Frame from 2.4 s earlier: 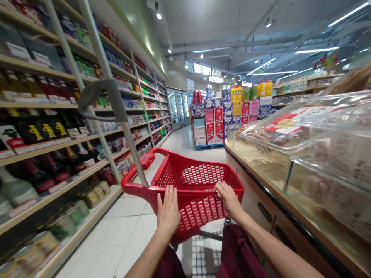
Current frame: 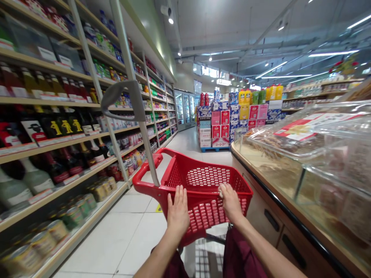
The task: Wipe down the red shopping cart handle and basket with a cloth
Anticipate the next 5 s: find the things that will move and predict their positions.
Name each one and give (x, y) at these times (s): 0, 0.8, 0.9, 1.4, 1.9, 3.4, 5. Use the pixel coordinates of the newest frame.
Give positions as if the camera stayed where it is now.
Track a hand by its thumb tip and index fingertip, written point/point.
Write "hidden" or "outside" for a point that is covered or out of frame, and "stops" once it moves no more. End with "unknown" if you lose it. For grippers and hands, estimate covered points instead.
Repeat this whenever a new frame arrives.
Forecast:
small white cloth: (221, 191) (211, 193) (207, 192) (177, 192) (190, 192) (245, 209) (201, 212)
left hand: (186, 210)/(185, 190) (171, 209)/(173, 189) (155, 201)/(154, 183) (147, 206)/(150, 184) (163, 203)/(168, 186) (182, 210)/(183, 189) (183, 216)/(185, 196)
right hand: (227, 197)/(220, 187) (212, 194)/(206, 186) (209, 193)/(204, 186) (179, 194)/(172, 185) (190, 193)/(184, 186) (254, 216)/(243, 203) (205, 218)/(195, 212)

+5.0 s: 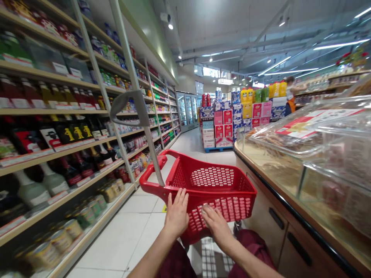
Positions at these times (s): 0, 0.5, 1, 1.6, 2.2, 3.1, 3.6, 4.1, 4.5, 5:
small white cloth: (205, 209) (171, 194) (171, 205) (184, 188) (210, 198) (239, 206) (251, 196) (235, 196) (225, 199) (207, 199)
right hand: (208, 214)/(199, 208) (176, 205)/(168, 199) (170, 214)/(164, 209) (189, 198)/(182, 190) (216, 205)/(207, 198) (249, 215)/(236, 202) (260, 210)/(249, 197) (244, 212)/(232, 199) (231, 209)/(220, 199) (215, 212)/(205, 203)

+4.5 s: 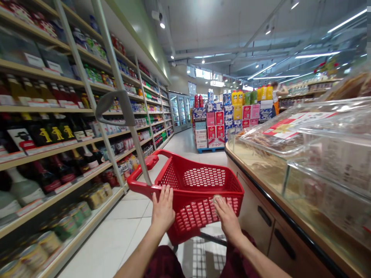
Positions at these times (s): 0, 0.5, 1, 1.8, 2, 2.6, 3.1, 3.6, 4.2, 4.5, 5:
red shopping cart: (188, 192) (189, 192) (189, 192) (188, 194) (187, 193) (188, 194) (189, 195) (192, 193) (190, 192) (188, 189) (182, 187)
small white cloth: (216, 200) (198, 201) (186, 200) (154, 215) (145, 193) (133, 135) (141, 162) (191, 186) (174, 186) (184, 183) (190, 185)
right hand: (221, 210)/(211, 199) (206, 213)/(196, 205) (192, 213)/(183, 207) (152, 222)/(146, 218) (149, 215)/(142, 208) (145, 150)/(132, 144) (150, 172)/(139, 168) (192, 191)/(186, 185) (182, 196)/(173, 187) (188, 190)/(180, 181) (193, 195)/(184, 186)

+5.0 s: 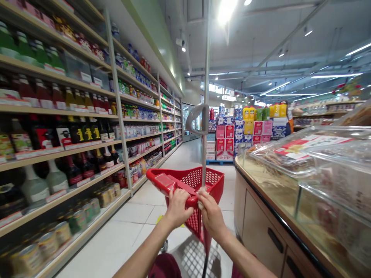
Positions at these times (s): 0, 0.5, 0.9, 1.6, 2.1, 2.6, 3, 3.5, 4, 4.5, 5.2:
small white cloth: (201, 193) (218, 188) (205, 188) (185, 185) (172, 184) (172, 183) (160, 186) (172, 186) (174, 188) (172, 188) (199, 188)
left hand: (189, 206)/(191, 201) (196, 196)/(196, 185) (201, 200)/(199, 186) (182, 186)/(185, 178) (172, 182)/(172, 177) (172, 183)/(171, 177) (164, 188)/(163, 180) (169, 191)/(168, 182) (173, 196)/(173, 186) (170, 191)/(171, 183) (197, 192)/(199, 185)
right hand: (203, 203)/(196, 194) (222, 190)/(216, 190) (210, 190)/(201, 187) (209, 186)/(208, 187) (197, 182)/(198, 186) (202, 184)/(201, 187) (206, 187)/(208, 194) (212, 186)/(213, 193) (216, 186)/(217, 193) (215, 188)/(216, 194) (214, 190)/(211, 191)

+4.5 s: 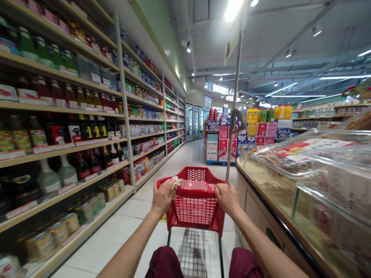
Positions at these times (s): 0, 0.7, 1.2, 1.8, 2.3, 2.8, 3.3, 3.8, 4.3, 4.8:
small white cloth: (175, 185) (201, 186) (208, 187) (200, 180) (185, 181) (181, 182) (173, 182) (187, 183) (185, 183) (188, 182)
left hand: (173, 187)/(174, 180) (198, 189)/(201, 183) (207, 190)/(209, 184) (201, 184)/(203, 177) (185, 185)/(187, 178) (183, 187)/(184, 179) (172, 188)/(174, 180) (181, 190)/(185, 182) (179, 191)/(184, 183) (185, 187)/(189, 179)
right hand: (216, 186)/(216, 192) (215, 188)/(212, 189) (219, 186)/(217, 176) (231, 183)/(230, 173) (223, 184)/(222, 175) (219, 186)/(216, 184) (215, 190)/(212, 191) (224, 189)/(220, 191) stops

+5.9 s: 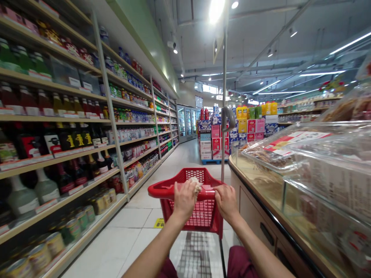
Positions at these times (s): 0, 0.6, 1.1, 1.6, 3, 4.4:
red shopping cart: (190, 198) (191, 198) (191, 198) (194, 198) (198, 198) (192, 197)
small white cloth: (195, 185) (205, 186) (192, 184) (176, 184) (185, 182) (217, 185)
left hand: (195, 190)/(198, 183) (205, 195)/(208, 187) (190, 189)/(192, 182) (176, 190)/(178, 182) (184, 186)/(186, 179) (192, 196)/(186, 183)

